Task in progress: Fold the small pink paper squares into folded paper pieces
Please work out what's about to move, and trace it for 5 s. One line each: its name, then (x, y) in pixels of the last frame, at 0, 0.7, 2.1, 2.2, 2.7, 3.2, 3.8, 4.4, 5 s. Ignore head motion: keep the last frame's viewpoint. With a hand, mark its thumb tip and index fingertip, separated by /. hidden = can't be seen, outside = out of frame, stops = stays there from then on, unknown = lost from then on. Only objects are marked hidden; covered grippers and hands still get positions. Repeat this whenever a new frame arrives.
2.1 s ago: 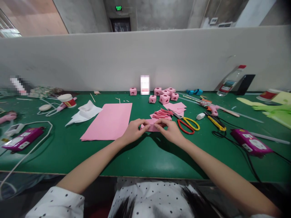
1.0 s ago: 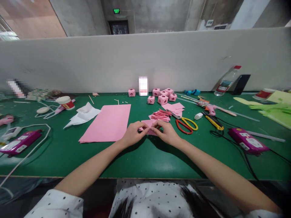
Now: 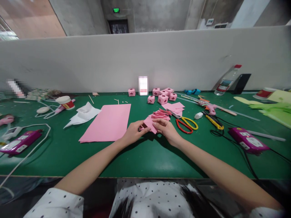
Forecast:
small pink folded paper: (151, 125) (149, 126) (144, 123) (145, 123) (148, 124) (150, 125) (149, 126) stops
left hand: (151, 128)/(148, 128) (149, 125)/(147, 125) (146, 123)/(145, 124) (147, 124)/(146, 124) (147, 121)/(147, 127) (153, 133)/(154, 125) (152, 132)/(153, 130) (152, 133)/(153, 131) (152, 135)/(151, 134)
right hand: (153, 124)/(152, 122) (148, 130)/(148, 123) (151, 134)/(146, 124) (151, 133)/(147, 124) (149, 131)/(150, 129) (151, 128)/(153, 120) (150, 130)/(151, 128) stops

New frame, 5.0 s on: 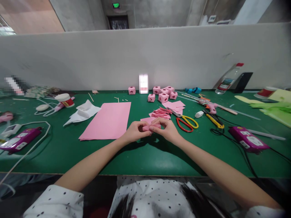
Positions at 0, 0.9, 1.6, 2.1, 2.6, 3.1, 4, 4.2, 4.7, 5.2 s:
left hand: (153, 133)/(151, 132) (152, 133)/(148, 135) (151, 128)/(150, 127) (153, 130)/(151, 129) (151, 127)/(149, 126) (151, 126)/(149, 127) (153, 127)/(149, 130) (152, 128)/(148, 131) (154, 128)/(149, 132) (151, 125)/(150, 129)
right hand: (150, 128)/(152, 129) (149, 128)/(152, 130) (149, 130)/(150, 128) (150, 131)/(148, 128) (150, 128)/(153, 129) (150, 128)/(153, 129) (152, 124)/(154, 127) (151, 126)/(152, 128) (151, 125)/(152, 128) (153, 123)/(154, 126)

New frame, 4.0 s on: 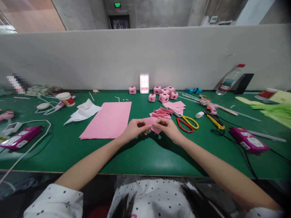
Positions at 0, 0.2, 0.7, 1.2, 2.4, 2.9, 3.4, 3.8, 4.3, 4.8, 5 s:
left hand: (153, 127)/(149, 130) (153, 128)/(148, 131) (154, 128)/(149, 132) (152, 125)/(150, 129) (149, 121)/(145, 125) (149, 122)/(146, 126) (149, 123)/(145, 127) (151, 124)/(149, 129) (150, 125)/(152, 120) (153, 126)/(151, 117) (150, 122)/(150, 116)
right hand: (153, 124)/(154, 127) (151, 126)/(152, 128) (152, 125)/(152, 128) (154, 122)/(155, 126) (151, 125)/(153, 130) (150, 125)/(152, 130) (152, 124)/(152, 127) (155, 120)/(151, 122) (149, 127)/(150, 124) (152, 129)/(150, 121) (149, 130)/(148, 121)

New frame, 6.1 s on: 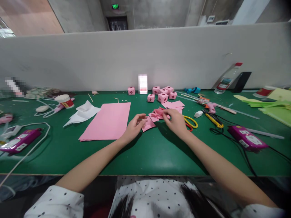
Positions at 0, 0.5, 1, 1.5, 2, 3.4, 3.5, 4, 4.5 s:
creased pink paper square: hidden (173, 109) (162, 115) (148, 119) (148, 120) (148, 123) (148, 122) stops
left hand: (145, 119)/(146, 116) (147, 128)/(149, 119) (145, 124)/(147, 119) (146, 120)/(142, 110) (147, 121)/(144, 113) (148, 123)/(148, 116) (148, 124)/(147, 115) (148, 122)/(147, 114) (149, 125)/(149, 116)
right hand: (164, 114)/(161, 114) (171, 110)/(168, 108) (161, 116)/(157, 113) (152, 122)/(152, 122) (150, 126)/(149, 117) (153, 123)/(149, 120) (152, 123)/(151, 116) (152, 124)/(152, 115) (154, 122)/(151, 120)

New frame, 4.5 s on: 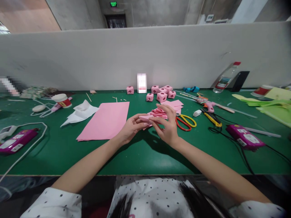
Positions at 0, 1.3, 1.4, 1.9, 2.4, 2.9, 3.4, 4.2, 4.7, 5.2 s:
creased pink paper square: (146, 119) (149, 121) (149, 122) (146, 125) (145, 124) (146, 124) (149, 125) stops
right hand: (153, 121)/(150, 119) (155, 120)/(152, 111) (154, 121)/(151, 114) (150, 128)/(148, 122) (150, 126)/(148, 123) (150, 125)/(149, 123) (148, 123)/(149, 126) (149, 123)/(151, 126) (149, 122)/(149, 121) (149, 122)/(149, 123)

